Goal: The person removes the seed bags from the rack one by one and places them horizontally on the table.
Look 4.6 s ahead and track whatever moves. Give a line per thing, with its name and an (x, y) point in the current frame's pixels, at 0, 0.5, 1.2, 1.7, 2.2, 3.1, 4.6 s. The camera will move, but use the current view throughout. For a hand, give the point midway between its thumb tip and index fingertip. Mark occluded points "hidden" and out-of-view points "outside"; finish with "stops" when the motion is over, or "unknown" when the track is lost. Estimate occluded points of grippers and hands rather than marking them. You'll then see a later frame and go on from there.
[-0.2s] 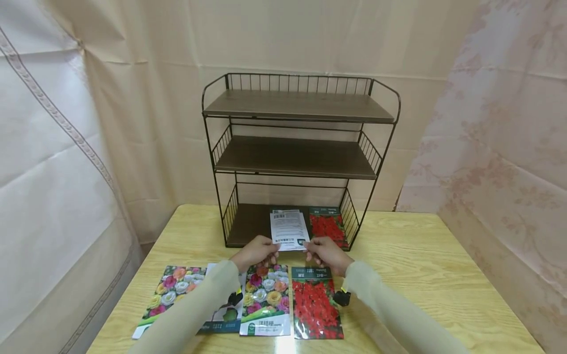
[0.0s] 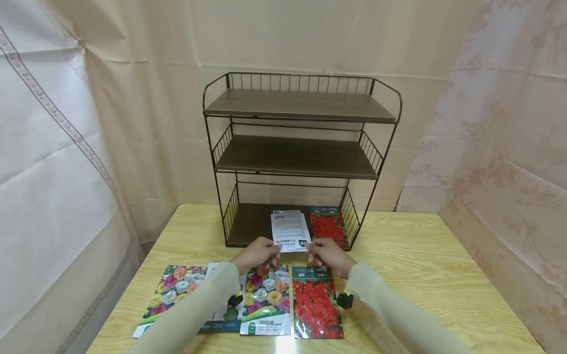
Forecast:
white seed packet with printed text: (290, 230) (294, 233) (303, 239) (313, 249) (322, 256) (343, 270) (367, 283)
left hand: (281, 253) (284, 256) (297, 266) (308, 279) (318, 290) (339, 307) (355, 320)
right hand: (308, 251) (312, 254) (326, 262) (337, 273) (346, 282) (369, 300) (395, 315)

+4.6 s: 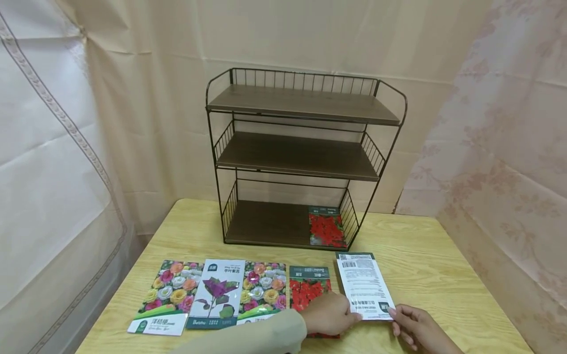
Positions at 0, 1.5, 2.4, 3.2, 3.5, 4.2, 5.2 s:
white seed packet with printed text: (364, 285) (364, 296) stops
left hand: (351, 322) (350, 326) (346, 289) (314, 250) (308, 250) stops
right hand: (391, 318) (396, 331) (379, 297) (348, 257) (344, 249) (339, 247) (333, 248)

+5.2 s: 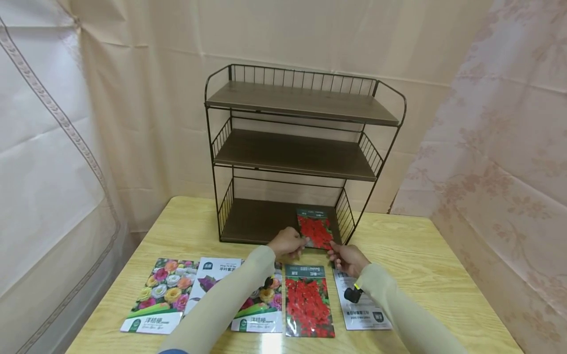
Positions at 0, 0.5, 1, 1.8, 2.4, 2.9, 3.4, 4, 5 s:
red flower seed packet: (315, 228) (318, 229) (317, 227) (319, 233) (323, 242) (328, 248) (333, 256) (341, 264) (359, 275)
left hand: (307, 246) (307, 249) (307, 248) (310, 258) (314, 269) (322, 278) (328, 289) (339, 303) (355, 319)
right hand: (330, 247) (333, 248) (333, 249) (337, 256) (343, 265) (350, 272) (356, 280) (366, 290) (384, 303)

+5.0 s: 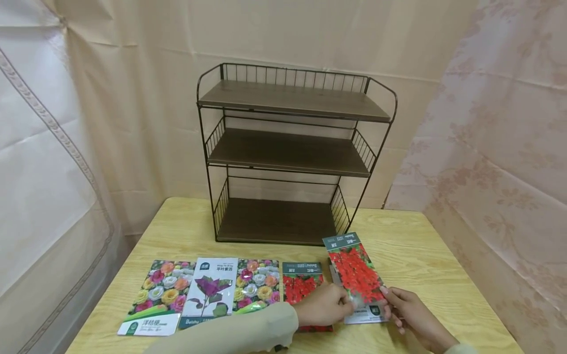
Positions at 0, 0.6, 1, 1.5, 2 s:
red flower seed packet: (355, 269) (367, 269) (377, 269) (388, 271) (395, 271)
left hand: (353, 312) (360, 311) (367, 309) (377, 308) (384, 306)
right hand: (380, 296) (392, 297) (402, 300) (413, 301) (420, 302)

